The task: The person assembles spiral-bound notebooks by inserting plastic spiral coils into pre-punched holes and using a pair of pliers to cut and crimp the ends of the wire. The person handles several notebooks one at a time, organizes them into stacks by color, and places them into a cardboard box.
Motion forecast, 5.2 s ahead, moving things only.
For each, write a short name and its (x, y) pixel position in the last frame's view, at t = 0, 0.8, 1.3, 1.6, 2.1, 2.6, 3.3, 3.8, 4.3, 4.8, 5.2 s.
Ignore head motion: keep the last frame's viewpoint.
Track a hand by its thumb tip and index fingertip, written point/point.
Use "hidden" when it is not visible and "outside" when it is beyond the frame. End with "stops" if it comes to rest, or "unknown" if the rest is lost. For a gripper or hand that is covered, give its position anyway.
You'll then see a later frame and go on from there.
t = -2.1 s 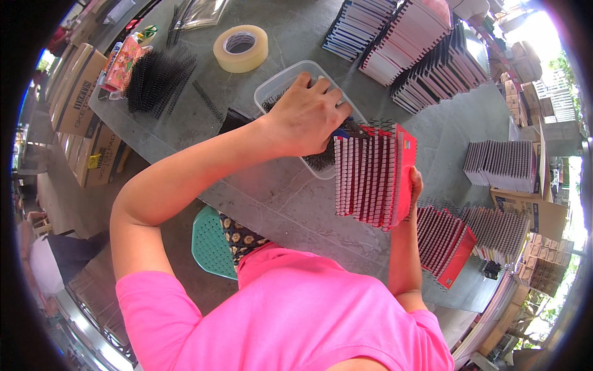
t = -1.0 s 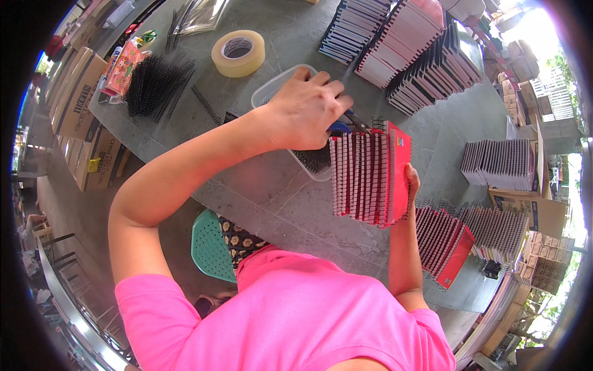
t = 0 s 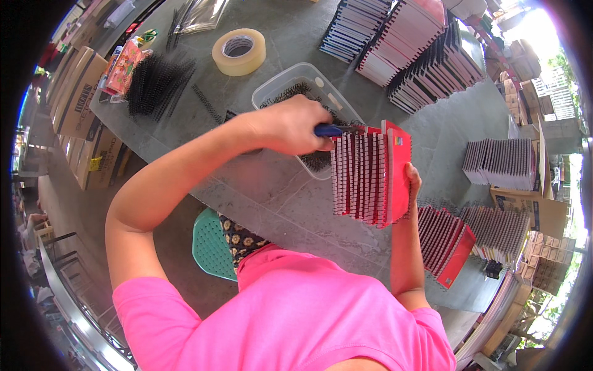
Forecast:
stack of red spiral notebooks: (371, 174) (376, 175) (375, 176) (381, 174) (389, 182) (394, 193) (389, 195) (386, 198) stops
blue-handled pliers: (331, 130) (355, 113) (360, 128) (326, 105) (313, 105) (330, 176) (355, 161) (363, 161) (374, 168) (383, 174) (371, 202)
left hand: (319, 149)/(311, 136) (362, 129)/(359, 120) (359, 150)/(364, 127) (332, 131)/(332, 109) (328, 118)/(313, 119) (350, 165)/(340, 176) (363, 175)/(338, 163) (366, 172)/(344, 158) (379, 182)/(352, 164) (390, 185)/(359, 185) (403, 185)/(373, 203)
right hand: (410, 163)/(384, 154) (416, 168)/(391, 157) (414, 169)/(390, 156) (423, 167)/(398, 151) (423, 178)/(399, 164) (425, 187)/(402, 169) (427, 197)/(405, 179) (424, 200)/(402, 183) stops

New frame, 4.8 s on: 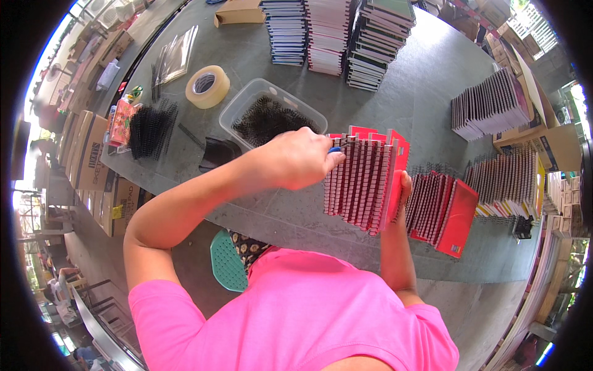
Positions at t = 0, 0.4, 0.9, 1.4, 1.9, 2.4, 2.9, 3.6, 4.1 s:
stack of red spiral notebooks: (366, 180) (366, 178) (368, 180) (365, 178) (377, 168) (369, 177) (367, 185) (365, 189) (359, 188)
blue-handled pliers: (335, 149) (327, 178) (321, 176) (344, 148) (317, 157) (326, 177) (338, 180) (343, 185) (335, 186)
left hand: (342, 157)/(317, 166) (350, 151)/(333, 179) (345, 153)/(327, 179) (332, 163)/(317, 147) (325, 171)/(314, 171) (342, 160)/(336, 176) (351, 160)/(345, 182) (353, 162)/(355, 189) (347, 166)/(335, 190)
right hand: (403, 172)/(375, 160) (404, 171)/(377, 159) (409, 175)/(378, 160) (403, 182)/(384, 167) (416, 173)/(388, 156) (410, 179)/(384, 161) (405, 179)/(382, 168) (398, 184)/(371, 169) (394, 182)/(367, 168)

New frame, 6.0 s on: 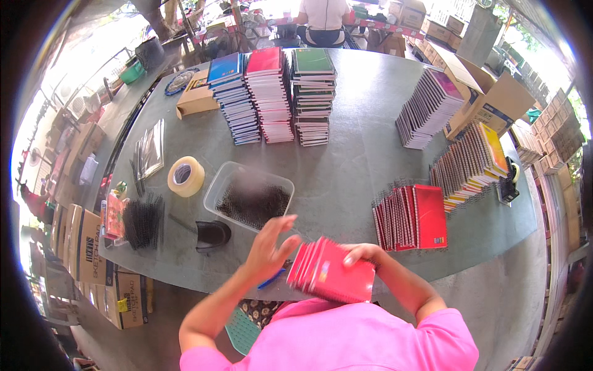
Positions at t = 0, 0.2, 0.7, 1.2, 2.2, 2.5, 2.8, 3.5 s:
stack of red spiral notebooks: (332, 271) (320, 297) (321, 289) (333, 223) (323, 227) (321, 227) (322, 222) (317, 235)
left hand: (299, 248)/(296, 225) (328, 274)/(337, 266) (308, 291)/(319, 258) (309, 246)/(303, 197) (291, 190)/(318, 200) (293, 198)/(319, 207) (296, 193)/(322, 200) (262, 286)/(269, 263)
right hand: (345, 262)/(318, 262) (316, 299)/(300, 292) (329, 259)/(312, 271) (334, 253)/(337, 218) (320, 262)/(353, 202) (319, 261)/(348, 205) (318, 254)/(346, 204) (352, 216)/(318, 222)

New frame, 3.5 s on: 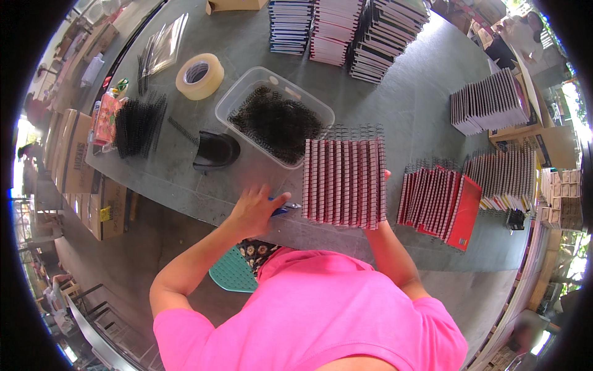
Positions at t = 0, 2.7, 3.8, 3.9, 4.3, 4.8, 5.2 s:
stack of red spiral notebooks: (345, 182) hidden (344, 167) stops
blue-handled pliers: (281, 209) (262, 127) (278, 127) (276, 126) (277, 123) (272, 119) (284, 125)
left hand: (264, 221)/(279, 197) (257, 138)/(266, 117) (272, 133)/(283, 114) (269, 137)/(278, 118) (275, 127)/(287, 106) (265, 130)/(273, 107) (275, 131)/(284, 112)

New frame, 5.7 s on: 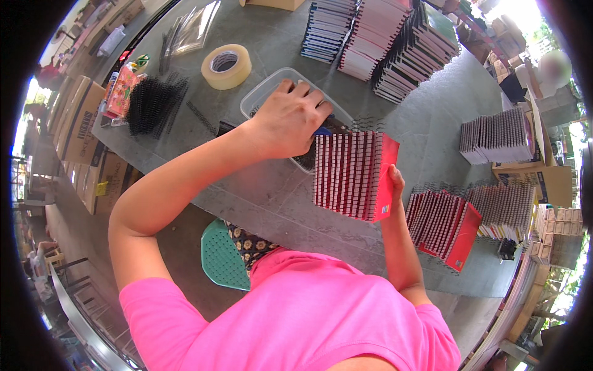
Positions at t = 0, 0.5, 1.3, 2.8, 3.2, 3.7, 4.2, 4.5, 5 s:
stack of red spiral notebooks: (354, 175) (357, 176) (363, 171) (364, 178) (360, 186) (358, 184) (353, 175) stops
blue-handled pliers: (323, 130) (283, 127) (277, 133) (317, 125) (343, 148) (334, 136) (280, 121) (322, 129) (320, 127)
left hand: (303, 130)/(320, 109) (273, 141)/(273, 129) (272, 134)/(278, 120) (348, 147)/(322, 123) (360, 176)/(341, 140) (326, 143)/(333, 119) (274, 131)/(276, 115) (308, 135)/(320, 113) (303, 132)/(319, 114)
right hand: (394, 165)/(365, 159) (394, 166)/(368, 159) (403, 170)/(377, 155) (417, 172)/(380, 149) (401, 177)/(368, 167) (396, 170)/(368, 164) (390, 163)/(365, 159) stops

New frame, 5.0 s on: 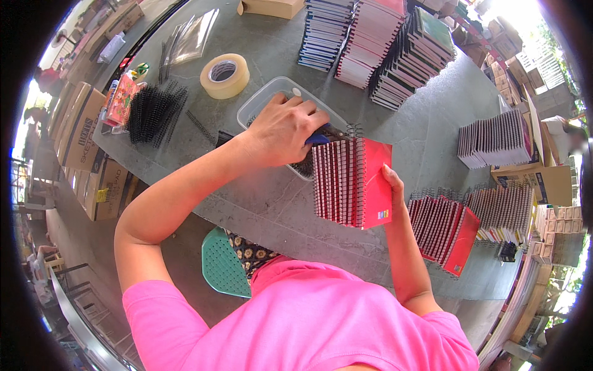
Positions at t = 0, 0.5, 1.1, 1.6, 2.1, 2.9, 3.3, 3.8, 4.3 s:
stack of red spiral notebooks: (351, 182) (351, 179) (352, 183) (354, 184) (378, 211) (373, 216) (366, 204) (372, 204) (373, 216)
blue-handled pliers: (319, 136) (287, 124) (313, 144) (322, 130) (316, 191) (327, 198) (314, 172) (327, 176) (344, 186)
left hand: (301, 141)/(317, 123) (280, 135)/(285, 117) (303, 156)/(301, 142) (331, 148)/(321, 142) (333, 177)/(330, 198) (348, 186)/(333, 195) (318, 181)/(311, 174) (335, 169)/(330, 175) (360, 180)/(348, 190)
right hand: (386, 166)/(361, 165) (380, 161)/(359, 161) (380, 165)/(361, 165) (388, 169)/(365, 167) (414, 202)/(394, 191) (409, 214)/(395, 203) (397, 206)/(383, 193) (403, 206)/(389, 191) (400, 215)/(385, 198)

